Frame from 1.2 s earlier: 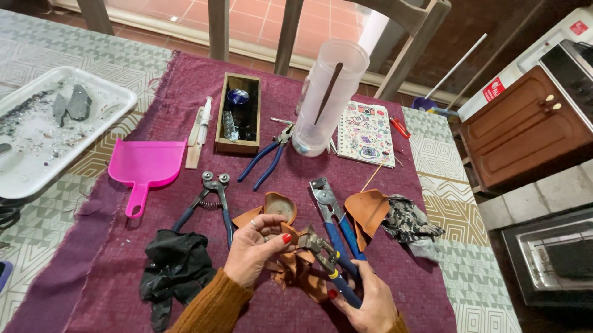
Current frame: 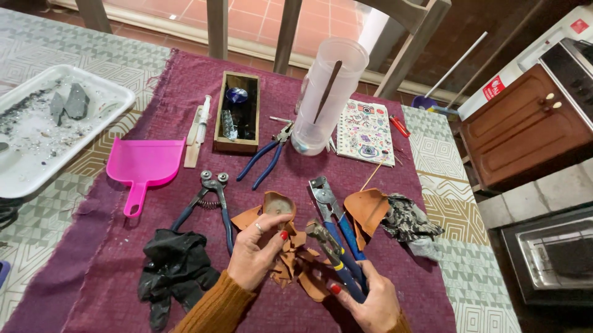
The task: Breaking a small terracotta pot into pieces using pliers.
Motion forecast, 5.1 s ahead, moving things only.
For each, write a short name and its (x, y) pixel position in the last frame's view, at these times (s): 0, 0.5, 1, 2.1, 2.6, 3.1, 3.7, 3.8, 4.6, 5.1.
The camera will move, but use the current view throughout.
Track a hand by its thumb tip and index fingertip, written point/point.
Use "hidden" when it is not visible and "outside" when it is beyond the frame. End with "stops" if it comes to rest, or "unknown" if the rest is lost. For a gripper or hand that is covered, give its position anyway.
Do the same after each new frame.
pliers with blue and yellow handles: (337, 260) (329, 266) (329, 268) (334, 261) (334, 259) (332, 263) (330, 266) (329, 268) (329, 269) (344, 257)
small terracotta shard: (288, 228) (288, 233) (292, 239) (293, 235) (279, 227) (293, 238) (290, 239) (291, 239) (292, 242) hidden
left hand: (283, 236)/(289, 217) (286, 241)/(287, 226) (291, 248)/(293, 235) (285, 241)/(289, 226) (272, 227)/(278, 211) (283, 234)/(285, 233) (288, 243)/(290, 231) (289, 245)/(293, 234) (289, 245)/(292, 234) (267, 235)/(276, 216)
right hand: (334, 288)/(348, 265) (330, 296)/(342, 262) (329, 300)/(337, 267) (331, 290)/(344, 269) (331, 290)/(346, 269) (330, 293)/(344, 265) (327, 296)/(342, 265) (328, 299)/(341, 262) (330, 302)/(338, 271) (336, 282)/(348, 267)

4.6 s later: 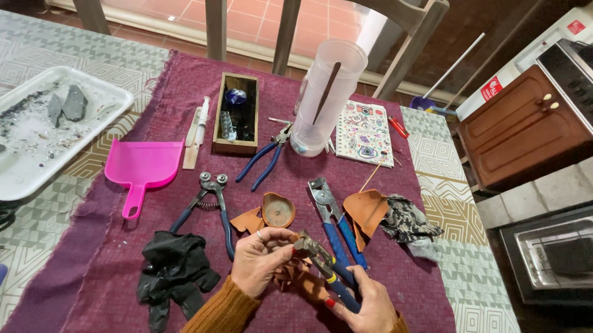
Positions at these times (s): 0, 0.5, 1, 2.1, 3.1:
pliers with blue and yellow handles: (330, 271) (345, 259) (336, 261) (330, 269) (338, 262)
small terracotta shard: hidden hidden (260, 224) (292, 237) (282, 224)
left hand: (291, 247)/(294, 236) (269, 235)/(279, 217) (268, 245)/(266, 235) (290, 249)/(294, 234) (279, 232)/(284, 221)
right hand: (331, 304)/(339, 273) (338, 284)/(349, 269) (332, 292)/(347, 269) (333, 303)/(340, 265) (333, 292)/(345, 271)

